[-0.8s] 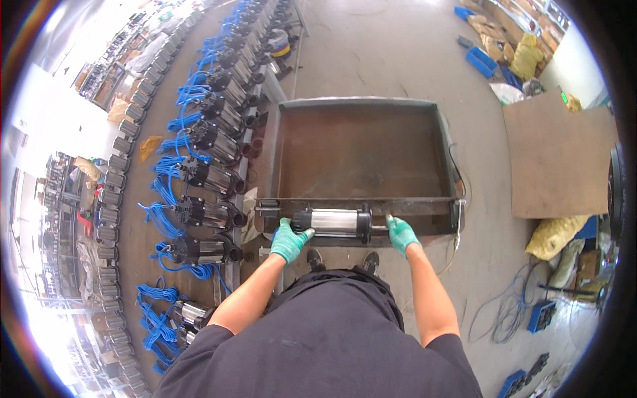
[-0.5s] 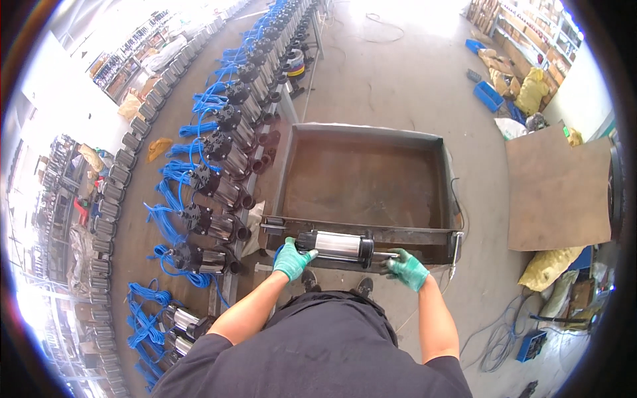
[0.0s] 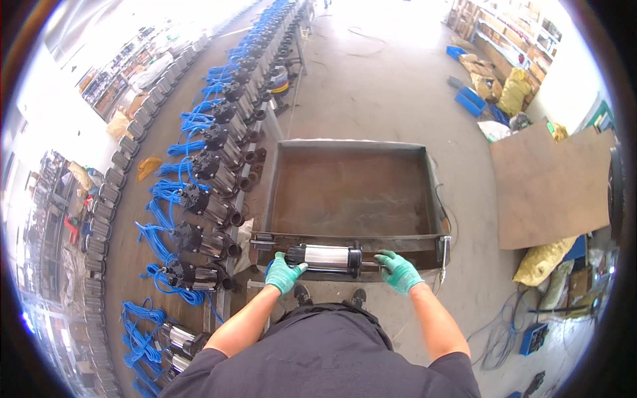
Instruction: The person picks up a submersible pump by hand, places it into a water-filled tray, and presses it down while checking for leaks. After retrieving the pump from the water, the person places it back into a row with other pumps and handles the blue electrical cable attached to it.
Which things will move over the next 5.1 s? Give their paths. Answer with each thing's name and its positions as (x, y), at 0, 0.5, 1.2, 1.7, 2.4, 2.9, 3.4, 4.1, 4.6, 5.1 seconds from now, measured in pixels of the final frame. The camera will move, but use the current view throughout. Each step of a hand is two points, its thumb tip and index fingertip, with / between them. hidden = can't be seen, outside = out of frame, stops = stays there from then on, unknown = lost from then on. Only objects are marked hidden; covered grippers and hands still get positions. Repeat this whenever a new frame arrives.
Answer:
metal air gun with hose: (445, 253) (445, 253) (445, 253) (445, 257) (421, 276) (395, 275) (392, 274) (447, 248) (436, 233) (431, 250)
left hand: (305, 267)/(287, 257) (300, 263)/(286, 253) (302, 263)/(288, 254) (299, 264)/(285, 254) (299, 263)/(283, 252) (300, 264)/(283, 253) (301, 265)/(279, 251) (305, 264)/(282, 252) (261, 247)/(259, 238) (257, 246)/(259, 240)
right hand: (381, 267)/(380, 256) (373, 254)/(369, 259) (377, 269)/(379, 263) (435, 267)/(448, 262) (415, 256)/(414, 256) (392, 256)/(386, 260) (391, 256)/(386, 259) (446, 244)/(451, 243) (426, 232)/(434, 223) (350, 240)/(354, 230)

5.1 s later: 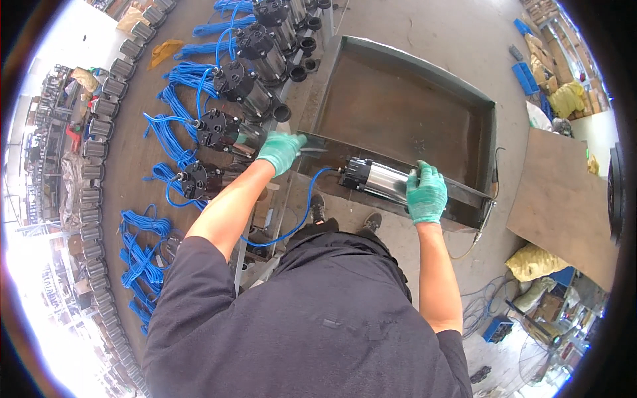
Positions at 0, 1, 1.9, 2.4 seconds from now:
metal socket wrench: (312, 149) (326, 162) stops
left hand: (295, 150)/(299, 143) (315, 150)/(316, 156) (321, 161)/(323, 158) (323, 165)/(325, 157)

